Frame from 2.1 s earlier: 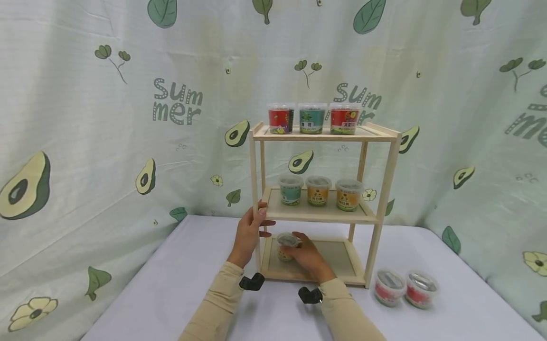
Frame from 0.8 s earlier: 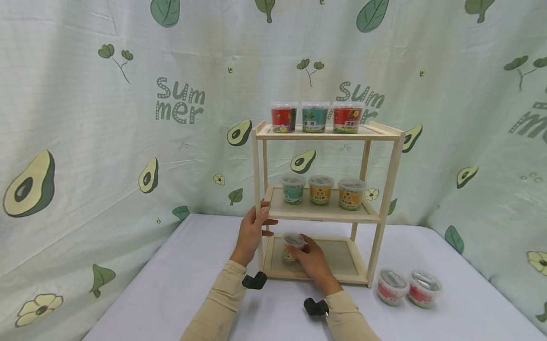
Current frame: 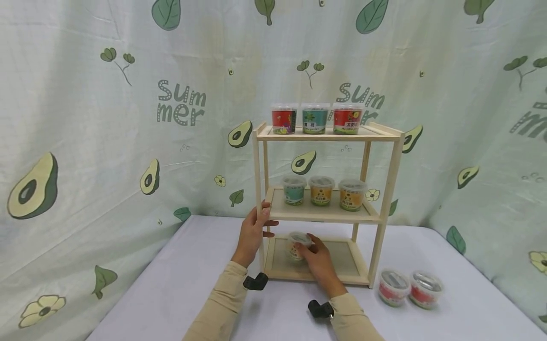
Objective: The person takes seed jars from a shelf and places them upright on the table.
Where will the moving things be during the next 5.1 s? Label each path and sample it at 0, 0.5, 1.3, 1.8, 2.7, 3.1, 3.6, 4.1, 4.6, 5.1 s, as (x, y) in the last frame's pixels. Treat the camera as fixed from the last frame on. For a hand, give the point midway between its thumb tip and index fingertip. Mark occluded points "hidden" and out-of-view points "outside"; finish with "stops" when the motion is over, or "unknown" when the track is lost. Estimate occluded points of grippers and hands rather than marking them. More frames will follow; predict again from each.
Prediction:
seed jar with orange label: (297, 246) (305, 247) (308, 254) (312, 256) (316, 258) (319, 259) (325, 260) (330, 262) (339, 268) (344, 274)
right hand: (304, 240) (310, 243) (312, 248) (316, 250) (321, 252) (324, 253) (330, 256) (337, 258) (347, 263) (353, 269)

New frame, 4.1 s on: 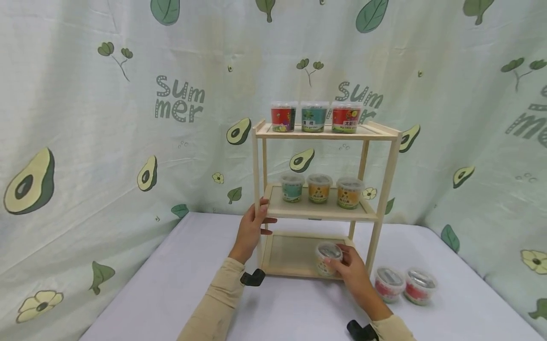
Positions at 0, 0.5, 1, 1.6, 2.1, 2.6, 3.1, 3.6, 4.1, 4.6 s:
seed jar with orange label: (327, 260) (336, 265) (340, 271) (347, 281) (351, 285) (352, 286) (355, 286) (360, 286) stops
right hand: (334, 255) (344, 261) (349, 267) (356, 275) (360, 279) (359, 281) (363, 283) stops

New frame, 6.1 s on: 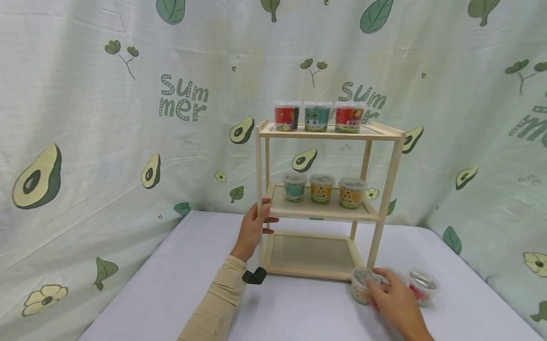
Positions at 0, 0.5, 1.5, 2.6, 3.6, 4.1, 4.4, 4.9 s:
right hand: (374, 278) (375, 276) (372, 243) (366, 197) (359, 188) stops

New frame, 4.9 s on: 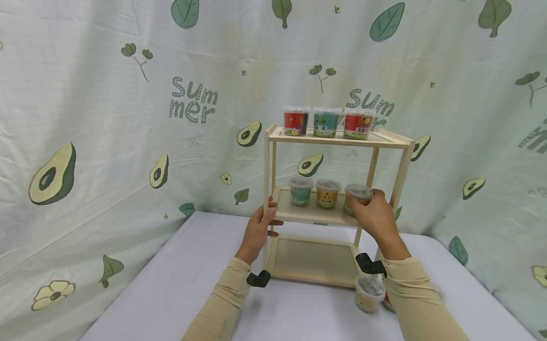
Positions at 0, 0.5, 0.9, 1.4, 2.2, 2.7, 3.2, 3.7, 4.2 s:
seed jar with orange label: (357, 200) (357, 200) (357, 199) (360, 197) (363, 200) (362, 203) (365, 206) (368, 213) (365, 226)
right hand: (365, 193) (365, 193) (366, 191) (369, 190) (371, 193) (370, 197) (376, 200) (380, 208) (376, 220)

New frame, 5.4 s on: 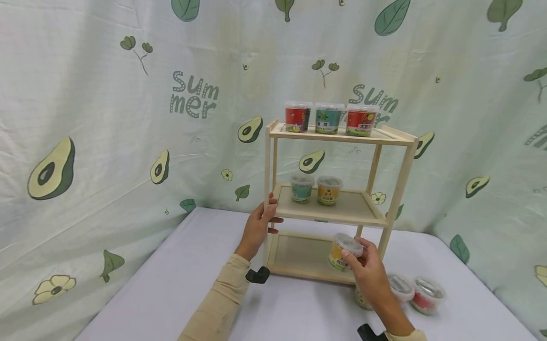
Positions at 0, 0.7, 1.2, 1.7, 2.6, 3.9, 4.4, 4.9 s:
seed jar with orange label: (344, 252) (334, 268) (334, 280) (333, 289) (337, 291) (340, 287) stops
right hand: (353, 246) (342, 265) (342, 275) (339, 285) (343, 290) stops

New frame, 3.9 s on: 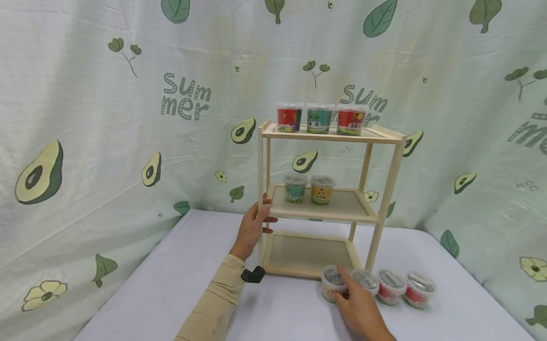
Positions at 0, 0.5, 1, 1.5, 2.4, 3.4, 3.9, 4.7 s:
right hand: (339, 285) (336, 287) (337, 288) (337, 284) (342, 270) (344, 185) (337, 181) (327, 184)

